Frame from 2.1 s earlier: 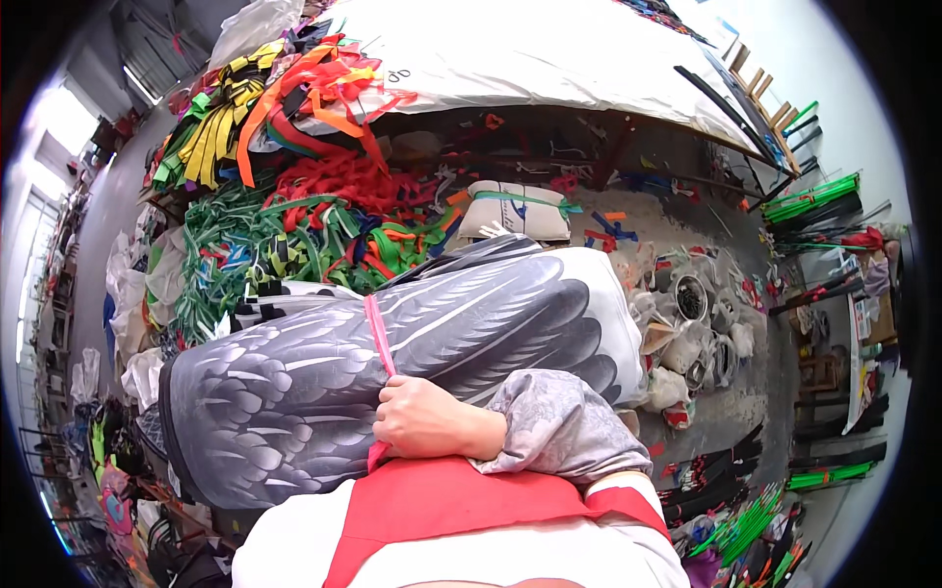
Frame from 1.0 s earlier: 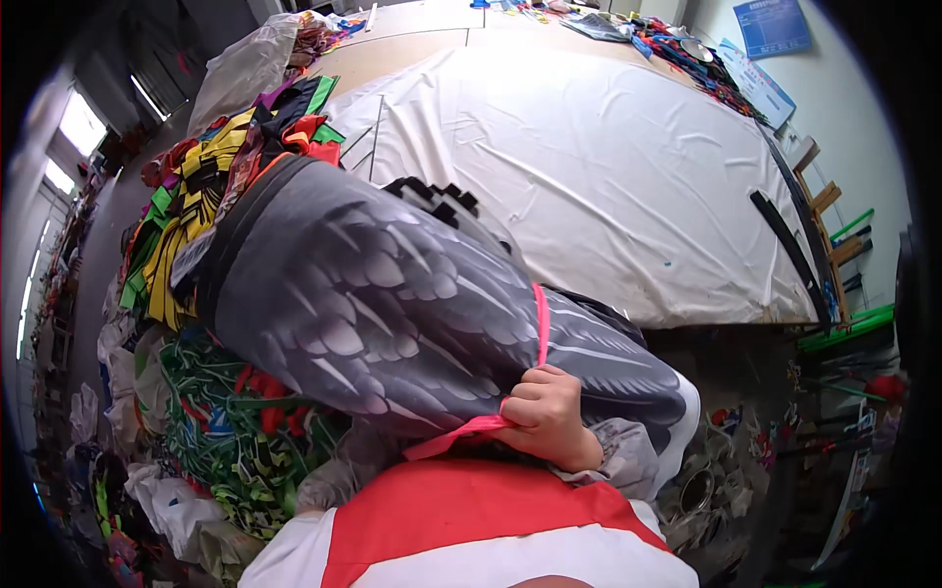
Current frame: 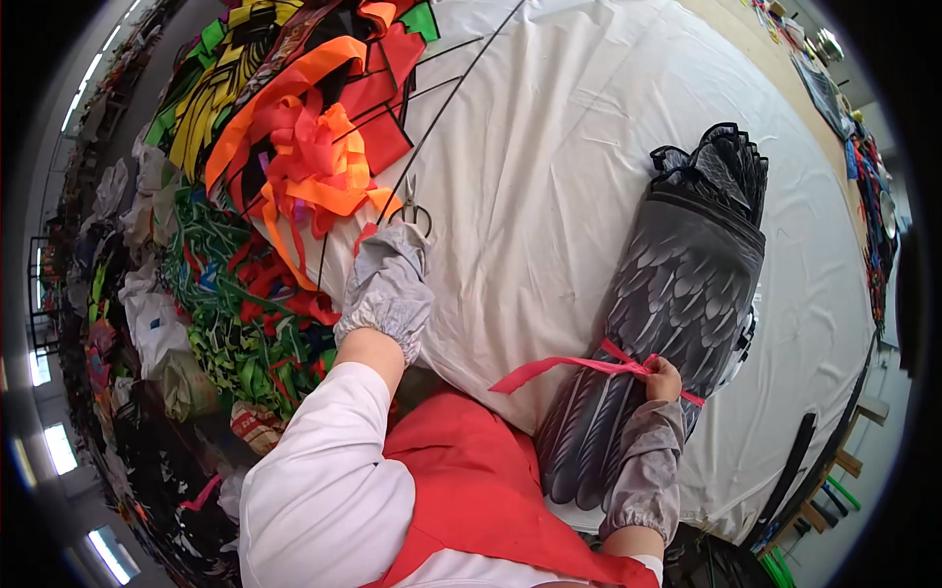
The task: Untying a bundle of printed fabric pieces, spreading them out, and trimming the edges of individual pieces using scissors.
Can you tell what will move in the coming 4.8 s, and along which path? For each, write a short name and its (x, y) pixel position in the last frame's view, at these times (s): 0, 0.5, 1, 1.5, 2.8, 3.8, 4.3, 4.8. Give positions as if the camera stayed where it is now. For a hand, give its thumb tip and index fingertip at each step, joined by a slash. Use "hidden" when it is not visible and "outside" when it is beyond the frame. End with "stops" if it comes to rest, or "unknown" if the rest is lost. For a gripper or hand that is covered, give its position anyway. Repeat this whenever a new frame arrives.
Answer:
bundle of grey feather-printed fabric pieces: (670, 316) (673, 345) (673, 345) (673, 345) (673, 345) (673, 345) (678, 349) (676, 337)
pink ribbon tie: (624, 365) (652, 372) (658, 376) (663, 381) (313, 464) hidden hidden hidden
black metal scissors: (411, 210) (465, 253) (658, 430) (641, 464) (552, 400) (413, 250) stops
left hand: (409, 230)/(405, 231) (461, 271)/(454, 262) (620, 432)/(630, 421) (645, 375)/(648, 366) (376, 454)/(358, 436) (522, 215)/(505, 198) (700, 237)/(697, 195) (600, 232)/(587, 220)
right hand: (642, 369)/(649, 365) (618, 361)/(633, 349) (635, 420)/(629, 417) (650, 444)/(622, 452) (546, 429)/(552, 437) (543, 481)/(536, 474) (561, 512)/(555, 497) (668, 512)/(668, 510)

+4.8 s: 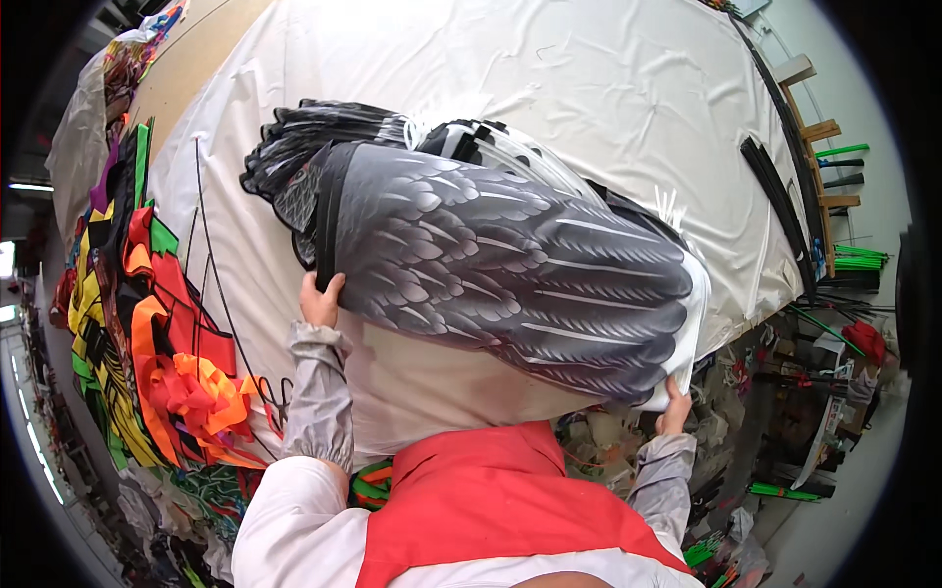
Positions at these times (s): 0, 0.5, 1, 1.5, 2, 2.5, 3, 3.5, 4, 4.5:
bundle of grey feather-printed fabric pieces: (493, 265) (486, 188) (454, 207) (440, 208) (490, 230) (495, 242) (475, 214) (604, 224) (577, 221) (596, 246)
left hand: (343, 274)/(332, 274) (401, 340)/(396, 347) (477, 309)/(471, 319) (407, 285)/(395, 260) (583, 377)/(578, 349) (389, 263)/(397, 263) (441, 220)/(445, 219) (754, 278)/(754, 262) (524, 373)/(522, 371) (459, 304)/(451, 322)
right hand: (671, 377)/(673, 371) (626, 86)/(635, 81) (519, 275)/(515, 269) (523, 278)/(510, 275) (569, 389)/(560, 396) (470, 314)/(486, 274) (442, 254)/(469, 227) (743, 243)/(731, 225) (825, 249)/(819, 268) (743, 338)/(728, 338)

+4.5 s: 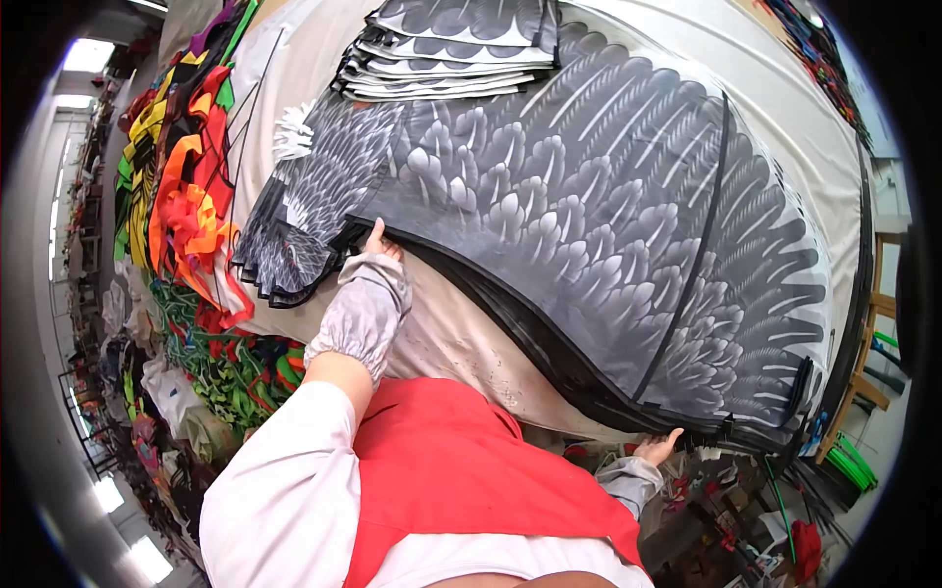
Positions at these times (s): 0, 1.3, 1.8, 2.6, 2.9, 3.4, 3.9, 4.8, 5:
bundle of grey feather-printed fabric pieces: (537, 220) (553, 196) (493, 166) (420, 107) (514, 128) stops
white cushioned stool with green strap: hidden hidden hidden hidden hidden (464, 431) (480, 411) hidden hidden
left hand: (379, 216)/(383, 235) (338, 213)/(358, 215) (383, 203)/(344, 202) (421, 196)/(387, 187) (410, 201)/(387, 186) (533, 426)/(525, 423) (509, 418)/(503, 423) (532, 351)/(526, 349) (531, 341)/(526, 339)
right hand: (685, 430)/(674, 422) (660, 364)/(657, 366) (574, 236)/(577, 218) unknown

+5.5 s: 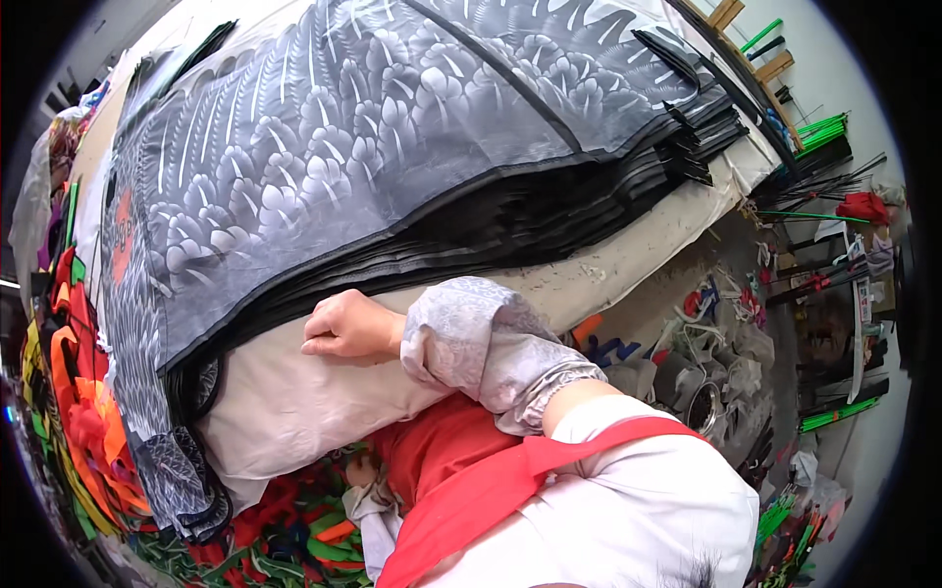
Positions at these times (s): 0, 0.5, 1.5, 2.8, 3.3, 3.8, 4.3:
bundle of grey feather-printed fabric pieces: (383, 169) (383, 169) (383, 169) (383, 169) (372, 219) (410, 224) (419, 211)
blue-handled soldering iron: hidden hidden hidden (757, 304) (814, 273) (694, 182) (716, 194)
left hand: (379, 453)/(377, 456) (446, 347)/(453, 366) (651, 281)/(637, 287) (490, 352)/(493, 375) (262, 337)/(283, 319) (243, 321)/(264, 329) (250, 323)/(247, 322)
right hand: (308, 351)/(319, 342) (505, 377)/(508, 365) (598, 274)/(595, 277) (769, 312)/(755, 315) (831, 280)/(822, 288) (719, 183)/(713, 183) (725, 199)/(727, 187)

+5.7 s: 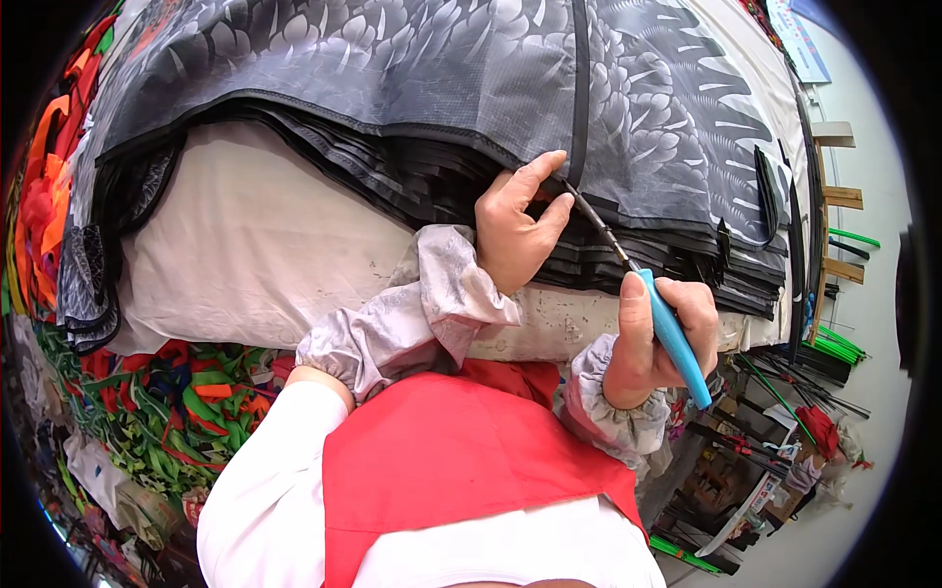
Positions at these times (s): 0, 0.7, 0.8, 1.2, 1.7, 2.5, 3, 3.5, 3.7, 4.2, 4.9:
bundle of grey feather-printed fabric pieces: (442, 96) (444, 95) (447, 94) (449, 96) (485, 98) (492, 102) (481, 88) (456, 80) (449, 79) (444, 74) (446, 67)
blue-handled soldering iron: (645, 279) (674, 310) (667, 299) (653, 297) (729, 367) (717, 359) (724, 355) (658, 236) (651, 225) (644, 213) (697, 259)
left hand: (565, 199)/(559, 153) (569, 204)/(560, 151) (563, 203)/(555, 147) (558, 206)/(554, 148) (560, 193)/(601, 169) (554, 150)/(579, 144) (571, 123)/(581, 119) (577, 109)/(575, 108) stops
right hand: (625, 276)/(662, 283) (652, 302)/(688, 310) (658, 309)/(690, 313) (638, 299)/(671, 300) (738, 388)/(740, 376) (730, 372)/(730, 366) (737, 368)/(736, 361) (640, 229)/(680, 241) (637, 220)/(674, 232) (630, 211)/(663, 218) (671, 245)/(707, 262)

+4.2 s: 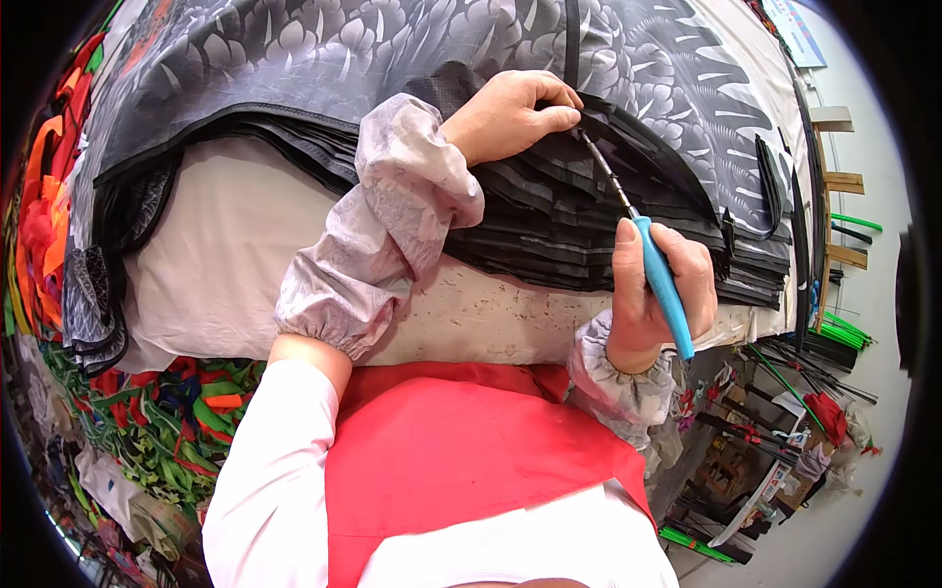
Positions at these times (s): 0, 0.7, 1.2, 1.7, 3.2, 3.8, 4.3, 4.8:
bundle of grey feather-printed fabric pieces: (442, 88) (443, 81) (496, 101) (501, 103) (484, 97) (500, 95) (510, 97) (485, 86)
blue-handled soldering iron: (640, 223) (692, 267) (719, 323) (676, 260) (657, 262) (706, 333) (712, 334) (700, 296)
left hand: (572, 116)/(574, 111) (572, 111)/(573, 109) (576, 146)/(585, 137) (550, 162)/(565, 160) (545, 164)/(549, 169) (576, 80)/(584, 77) (583, 157)/(591, 146) (575, 130)/(568, 125)
right hand: (627, 221)/(659, 229) (666, 254)/(701, 270) (713, 324)/(733, 334) (675, 252)/(696, 261) (652, 258)/(673, 265) (717, 342)/(720, 340) (714, 336)/(722, 338) (697, 292)/(718, 302)

